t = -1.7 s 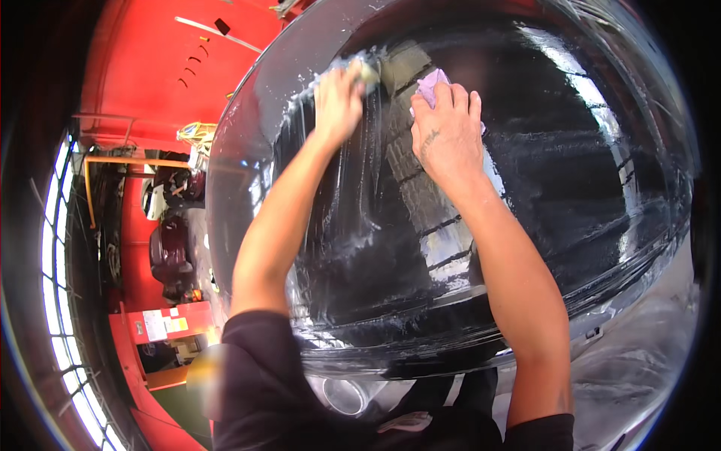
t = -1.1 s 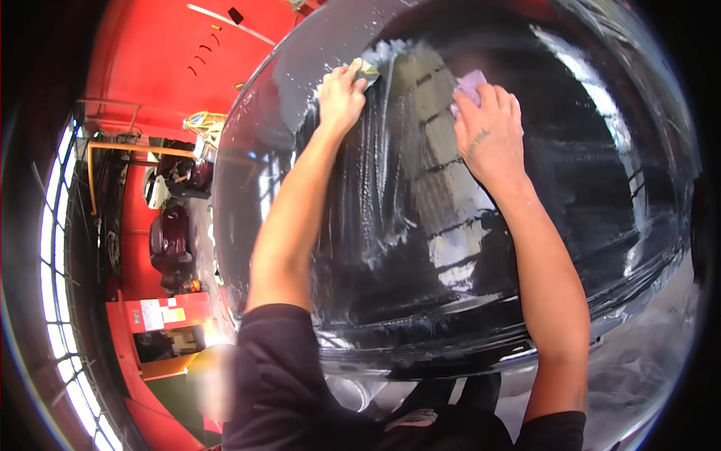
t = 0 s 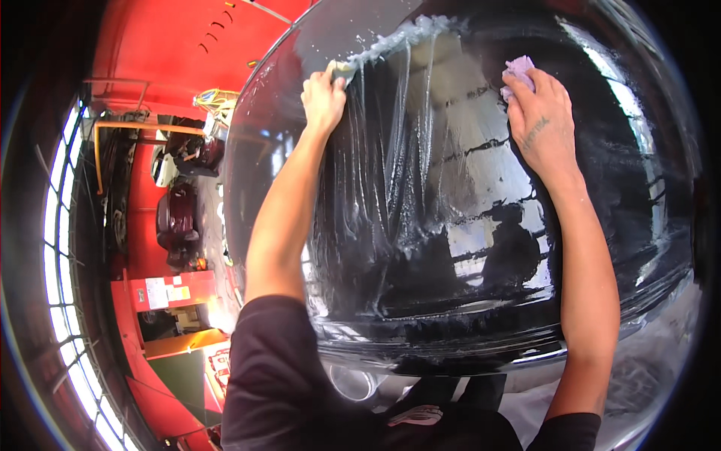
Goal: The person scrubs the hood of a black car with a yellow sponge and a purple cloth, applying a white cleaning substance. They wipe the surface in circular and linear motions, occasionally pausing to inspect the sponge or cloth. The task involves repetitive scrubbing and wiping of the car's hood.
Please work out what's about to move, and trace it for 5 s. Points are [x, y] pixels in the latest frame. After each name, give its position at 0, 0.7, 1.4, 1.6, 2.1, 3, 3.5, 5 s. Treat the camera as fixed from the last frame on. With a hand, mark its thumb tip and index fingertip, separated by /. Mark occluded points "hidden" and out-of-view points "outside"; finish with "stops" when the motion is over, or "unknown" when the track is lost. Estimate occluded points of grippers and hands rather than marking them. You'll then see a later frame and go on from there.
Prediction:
purple cloth: [518, 74] [533, 74] [535, 74] [519, 74] [522, 71] [552, 69] [559, 69] [549, 68]
pale yellow sponge block: [341, 72] [358, 104] [365, 170] [368, 59] [424, 79] [469, 215] [498, 177] [446, 131]
left hand: [340, 81]/[335, 71] [357, 119]/[353, 94] [359, 181]/[362, 151] [364, 69]/[361, 51] [414, 93]/[421, 66] [451, 233]/[475, 200] [482, 199]/[505, 163] [439, 155]/[446, 121]
right hand: [516, 100]/[512, 77] [529, 99]/[525, 76] [528, 101]/[526, 78] [517, 102]/[513, 77] [513, 102]/[512, 78] [540, 85]/[545, 67] [548, 84]/[552, 64] [543, 85]/[539, 71]

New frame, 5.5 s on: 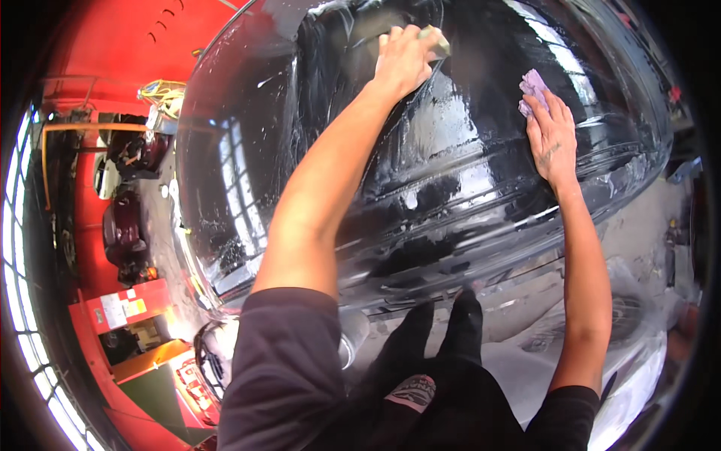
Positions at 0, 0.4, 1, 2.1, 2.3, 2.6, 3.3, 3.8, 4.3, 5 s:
purple cloth: [533, 89] [532, 88] [535, 91] [530, 87] [547, 94] [530, 86] [543, 93] [539, 91] [537, 91] [559, 116]
pale yellow sponge block: [435, 44] [403, 104] [404, 73] [453, 121] [357, 188] [392, 144] [417, 118] [464, 88] [474, 80] [404, 159]
left hand: [427, 61]/[437, 38] [387, 119]/[406, 97] [394, 82]/[406, 60] [435, 133]/[460, 116] [340, 202]/[360, 182] [376, 152]/[398, 132] [405, 136]/[425, 114] [446, 103]/[465, 82] [452, 91]/[471, 73] [383, 174]/[409, 152]
right hand: [535, 117]/[530, 95] [525, 115]/[529, 93] [529, 114]/[531, 93] [527, 107]/[529, 86] [539, 115]/[543, 93] [523, 107]/[527, 86] [534, 114]/[539, 95] [523, 114]/[528, 95] [525, 119]/[527, 97] [544, 142]/[549, 119]

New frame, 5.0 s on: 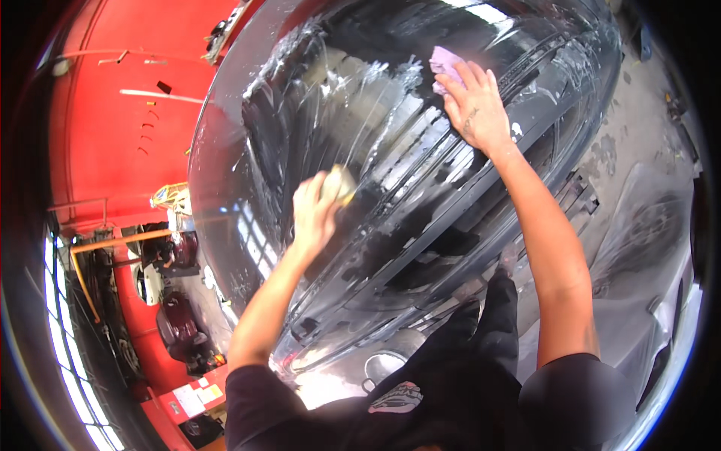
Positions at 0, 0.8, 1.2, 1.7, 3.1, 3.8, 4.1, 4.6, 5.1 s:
purple cloth: [446, 67] [435, 66] [434, 69] [441, 66] [454, 64] [443, 63] [459, 61] stops
pale yellow sponge block: [341, 185] [404, 92] [394, 107] [336, 134] [299, 229] [293, 210] [292, 230] [283, 234] [307, 220]
left hand: [334, 204]/[339, 178] [398, 110]/[407, 88] [389, 122]/[399, 98] [333, 148]/[334, 120] [301, 244]/[292, 221] [295, 223]/[287, 203] [296, 244]/[288, 227] [288, 250]/[279, 234] [308, 237]/[307, 217]
right hand: [447, 98]/[440, 76] [440, 99]/[433, 76] [440, 99]/[433, 76] [450, 95]/[441, 73] [466, 90]/[453, 70] [456, 85]/[443, 65] [470, 85]/[458, 65] stops

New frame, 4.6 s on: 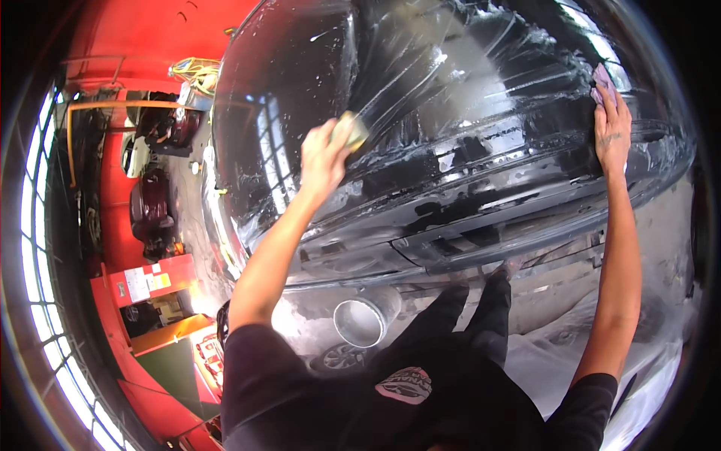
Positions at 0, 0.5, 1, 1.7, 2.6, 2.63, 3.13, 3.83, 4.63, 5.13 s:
pale yellow sponge block: [351, 132] [391, 129] [391, 143] [377, 150] [449, 92] [439, 102] [461, 78] [489, 27] [546, 3] [322, 154]
left hand: [347, 153]/[350, 130] [379, 148]/[397, 125] [372, 163]/[394, 140] [361, 167]/[385, 144] [436, 109]/[450, 85] [432, 107]/[447, 82] [451, 83]/[467, 56] [474, 38]/[491, 16] [538, 13]/outside [333, 158]/[308, 140]
right hand: [601, 104]/[600, 84] [603, 106]/[602, 84] [603, 105]/[601, 83] [597, 100]/[596, 79] [595, 113]/[597, 91] [592, 112]/[594, 90] [585, 115]/[588, 90] [574, 117]/[579, 89] [579, 114]/[583, 90] [584, 106]/[585, 80]

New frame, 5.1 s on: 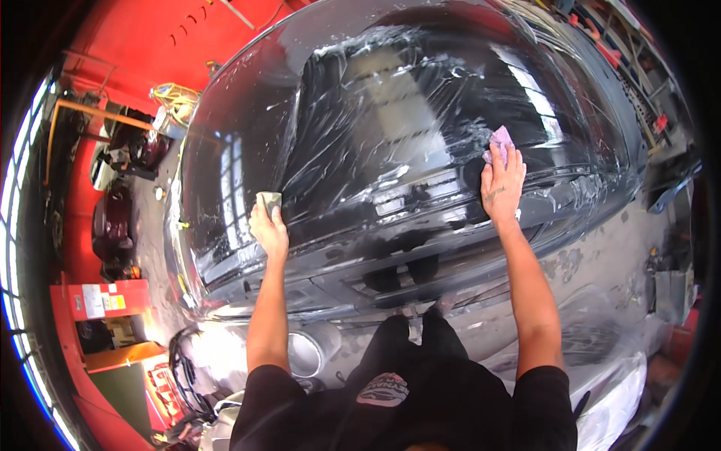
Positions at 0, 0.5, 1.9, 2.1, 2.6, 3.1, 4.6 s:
purple cloth: [499, 144] [440, 113] [289, 198] stops
pale yellow sponge block: [269, 204] [261, 210] [278, 203] [289, 196] [285, 204] [328, 200] [404, 157]
yellow sandpaper sheet: hidden hidden [279, 201] [289, 195] [286, 208] [284, 209] [317, 277]
left hand: [277, 208]/[260, 192] [273, 211]/[255, 202] [285, 209]/[272, 193] [286, 207]/[271, 194] [286, 206]/[287, 196] [278, 226]/[272, 210] [297, 277]/[294, 263]
right hand: [489, 167]/[493, 145] [432, 140]/[436, 118] [290, 210]/[293, 184] [297, 201]/[305, 174] [294, 214]/[295, 178] [325, 202]/[324, 189] [394, 175]/[385, 144]

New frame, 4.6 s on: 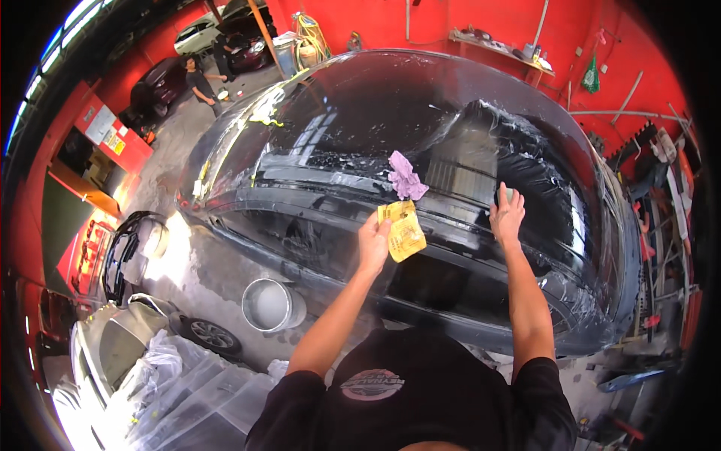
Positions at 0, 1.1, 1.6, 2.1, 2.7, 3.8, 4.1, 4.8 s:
yellow sandpaper sheet: [402, 229] [424, 215] [443, 224] [433, 221] [381, 210] [455, 259] [453, 216] [485, 217]
yellow printed sandpaper sheet: hidden hidden hidden [456, 227] [413, 209] [486, 251] [540, 259] [500, 241]
left hand: [388, 218]/[391, 208] [424, 213]/[424, 199] [441, 213]/[440, 208] [425, 204]/[423, 205] [401, 234]/[390, 207] [454, 236]/[461, 232] [442, 204]/[447, 200] [482, 227]/[482, 212]
right hand: [489, 205]/[499, 182] [432, 205]/[425, 205] [447, 210]/[441, 211] [464, 209]/[457, 213] [418, 201]/[413, 206] [508, 254]/[505, 252] [557, 267]/[556, 261] [506, 251]/[512, 245]

